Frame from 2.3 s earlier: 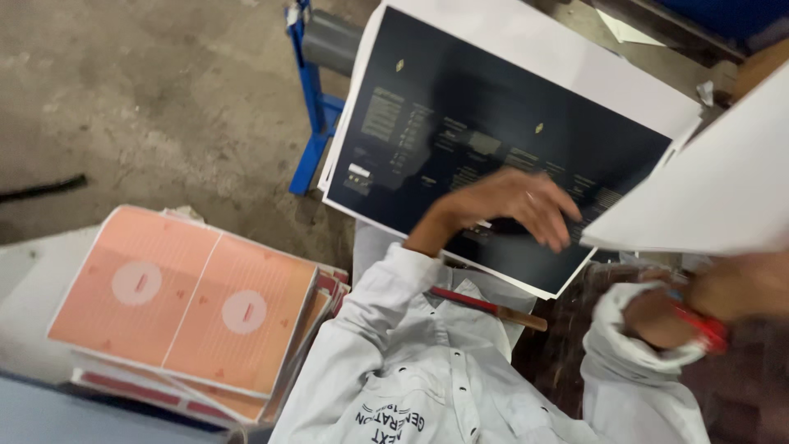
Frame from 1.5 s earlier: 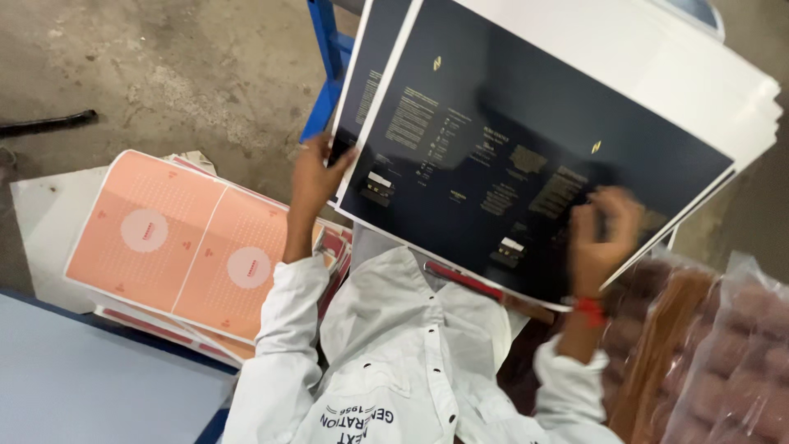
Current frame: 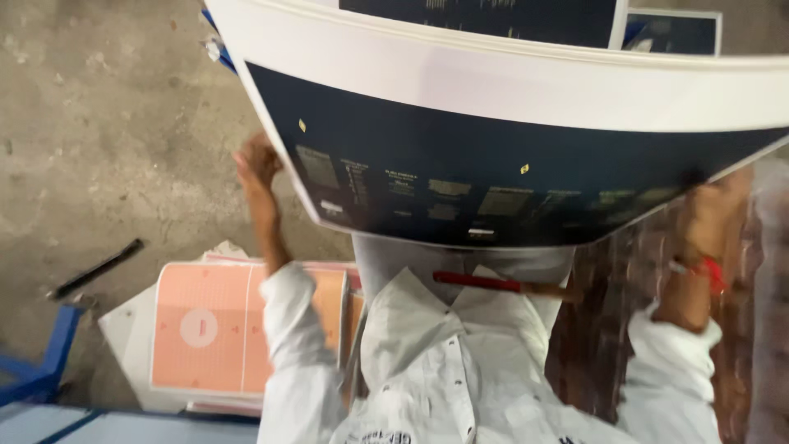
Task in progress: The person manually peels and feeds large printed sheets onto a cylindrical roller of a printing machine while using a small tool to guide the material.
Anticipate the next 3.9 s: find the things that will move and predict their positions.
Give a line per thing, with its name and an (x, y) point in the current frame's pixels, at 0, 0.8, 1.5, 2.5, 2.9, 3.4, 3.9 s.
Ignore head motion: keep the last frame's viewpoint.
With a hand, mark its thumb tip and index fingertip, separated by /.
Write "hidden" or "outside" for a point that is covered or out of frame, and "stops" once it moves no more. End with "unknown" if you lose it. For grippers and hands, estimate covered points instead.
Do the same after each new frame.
stack of dark printed sheets: (493, 148) (533, 197) (582, 209) (576, 141) (552, 338) (561, 240) (529, 182)
left hand: (264, 155)/(282, 139) (501, 212)/(507, 84) (439, 173)/(397, 114) (451, 161)/(445, 154) (462, 257)/(468, 257) (241, 139)/(249, 145) (276, 131)/(265, 114)
right hand: (689, 174)/(720, 145) (679, 234)/(711, 185) (605, 209)/(610, 206) (739, 139)/outside (439, 179)/(514, 120) (433, 273)/(445, 182) (756, 134)/(742, 119)

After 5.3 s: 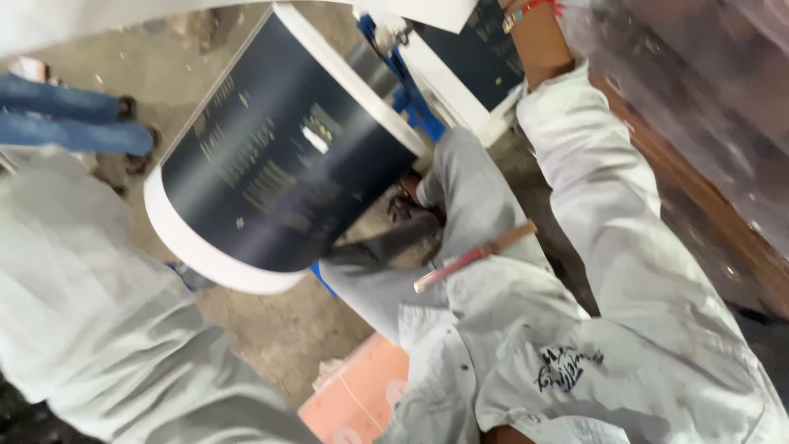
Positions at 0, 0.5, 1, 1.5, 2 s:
stack of dark printed sheets: (320, 7) outside outside (444, 19) (444, 19)

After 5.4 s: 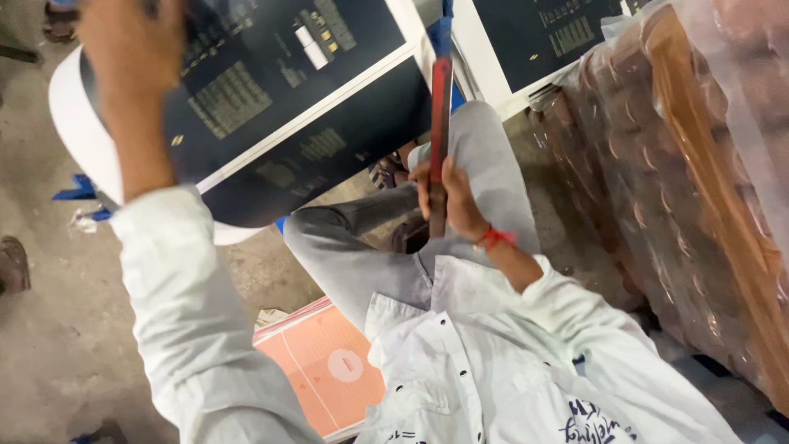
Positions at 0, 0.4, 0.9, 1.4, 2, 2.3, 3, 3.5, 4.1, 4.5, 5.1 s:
long red knife with wooden handle: (439, 148) (361, 165) (376, 160) (412, 78) (393, 149) (364, 167) (356, 178) (406, 94) (338, 140) (403, 71) (345, 149)
roll of dark printed sheets: hidden (235, 104) (250, 92) (249, 112) (242, 105) (248, 101) (248, 104) (260, 101) (254, 108) (258, 108) (255, 99)
right hand: (452, 158)/(413, 175) (383, 137)/(356, 171) (397, 152)/(369, 178) (419, 81)/(389, 106) (403, 124)/(382, 152) (378, 150)/(372, 186) (362, 144)/(361, 177) (414, 84)/(396, 118) (351, 127)/(360, 164) (411, 61)/(393, 96) (354, 119)/(355, 155)

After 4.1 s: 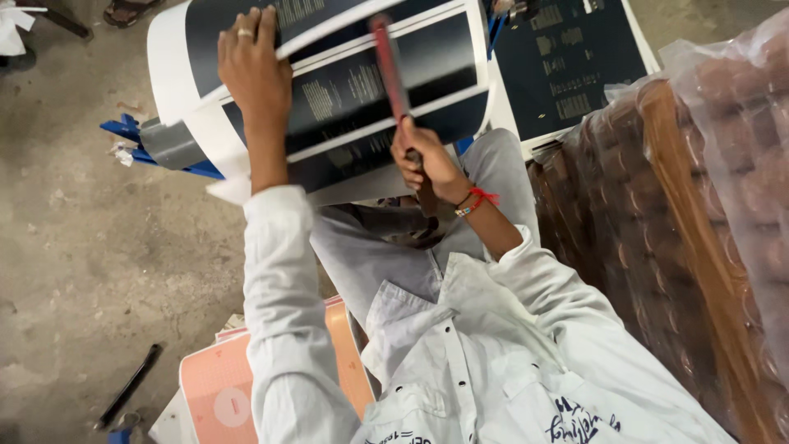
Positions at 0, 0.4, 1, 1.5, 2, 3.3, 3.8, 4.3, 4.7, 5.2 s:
long red knife with wooden handle: (404, 121) (462, 85) (405, 132) (401, 167) (462, 100) (437, 111) (406, 138) (424, 98) (442, 78) (411, 117)
roll of dark printed sheets: (323, 96) (325, 98) (325, 90) (328, 90) (324, 86) (327, 87) (327, 87) (335, 79) (327, 78) (333, 80)
left hand: (275, 58)/(273, 7) (291, 64)/(286, 12) (301, 77)/(290, 26) (336, 124)/(312, 76) (289, 66)/(285, 12) (297, 76)/(290, 25) (302, 102)/(296, 49) (273, 27)/outside (287, 50)/outside (285, 64)/(281, 9)
right hand: (411, 118)/(407, 154) (466, 82)/(443, 108) (413, 115)/(403, 148) (406, 144)/(399, 175) (462, 104)/(439, 120) (434, 89)/(427, 101) (397, 107)/(393, 120) (416, 91)/(411, 105) (429, 66)/(423, 77) (401, 101)/(397, 111)

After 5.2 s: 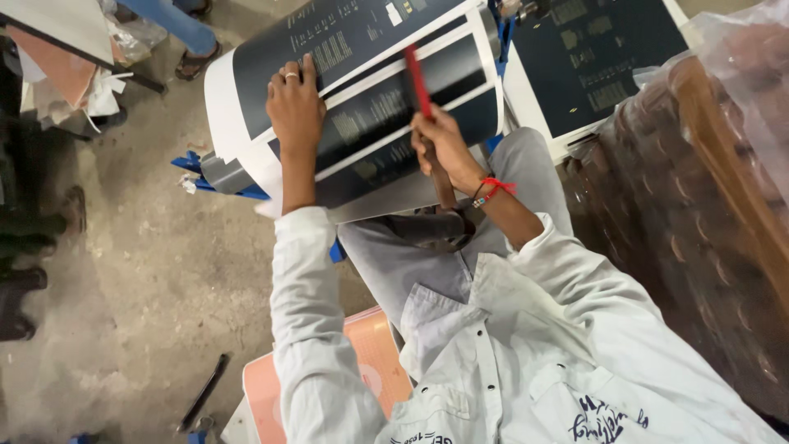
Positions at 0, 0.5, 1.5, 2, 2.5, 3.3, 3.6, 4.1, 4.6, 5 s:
long red knife with wooden handle: (429, 127) (426, 146) (461, 131) (446, 174) (489, 96) (426, 137) (464, 109) (452, 150) (465, 128) (468, 144)
left hand: (315, 92)/(307, 46) (329, 113)/(320, 65) (330, 123)/(319, 75) (331, 144)/(322, 100) (323, 98)/(314, 48) (322, 94)/(319, 57) (329, 100)/(322, 59) (326, 126)/(325, 92) (332, 99)/(320, 43) (335, 100)/(323, 49)
right hand: (418, 113)/(415, 122) (411, 124)/(412, 135) (450, 111)/(446, 122) (420, 161)/(416, 169) (464, 91)/(457, 101) (417, 127)/(413, 137) (454, 94)/(447, 109) (431, 146)/(430, 159) (451, 104)/(446, 116) (455, 111)/(451, 122)

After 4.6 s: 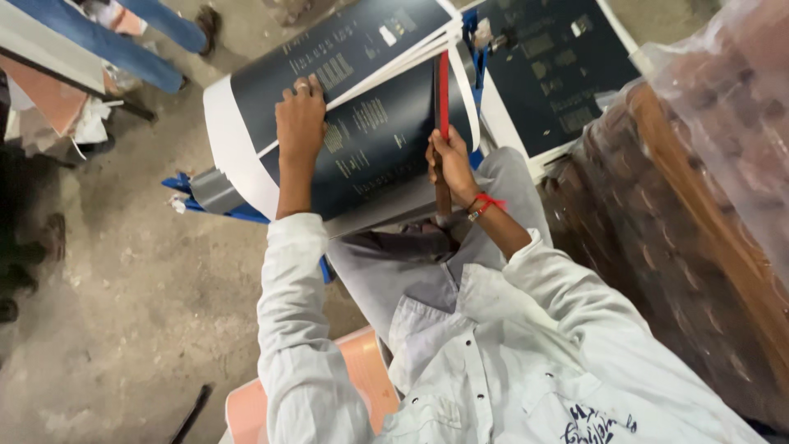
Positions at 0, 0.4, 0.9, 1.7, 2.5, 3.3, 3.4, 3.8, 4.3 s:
long red knife with wooden handle: (444, 138) (447, 151) (447, 133) (419, 155) (505, 276) (519, 285) (519, 285) (519, 285) hidden
roll of dark printed sheets: (343, 121) (341, 122) (347, 133) (348, 125) (356, 156) hidden hidden hidden hidden
batch of dark printed sheets: hidden hidden hidden hidden (330, 115) (382, 179) (380, 183) (399, 185) (423, 175)
left hand: (322, 122)/(311, 71) (325, 123)/(314, 76) (327, 138)/(321, 94) (313, 126)/(310, 88) (325, 153)/(326, 119) (420, 309)/(411, 275) (397, 298)/(379, 271) (310, 294)/(322, 293) (296, 341)/(341, 308)
right hand: (433, 125)/(429, 136) (437, 132)/(433, 142) (444, 117)/(441, 125) (404, 157)/(404, 164) (509, 267)/(514, 263) (488, 169)/(483, 166) (497, 181)/(489, 171) (535, 223)/(526, 212) (557, 210)/(542, 209)

